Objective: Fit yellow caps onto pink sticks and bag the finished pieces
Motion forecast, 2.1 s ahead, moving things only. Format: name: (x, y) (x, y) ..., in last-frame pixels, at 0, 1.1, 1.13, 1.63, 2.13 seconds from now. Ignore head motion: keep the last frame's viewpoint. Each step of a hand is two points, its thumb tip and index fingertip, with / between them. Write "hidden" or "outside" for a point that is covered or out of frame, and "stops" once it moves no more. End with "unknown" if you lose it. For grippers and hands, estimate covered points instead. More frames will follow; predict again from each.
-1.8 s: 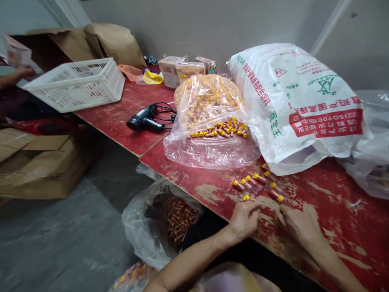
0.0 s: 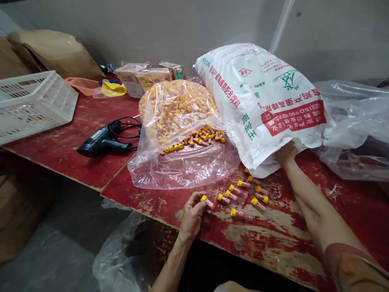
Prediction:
pink stick with yellow cap: (207, 201) (246, 225) (246, 225) hidden hidden
left hand: (208, 200)/(205, 194) (247, 228)/(244, 217) (248, 229)/(247, 220) (263, 254)/(274, 257) (248, 223)/(250, 216)

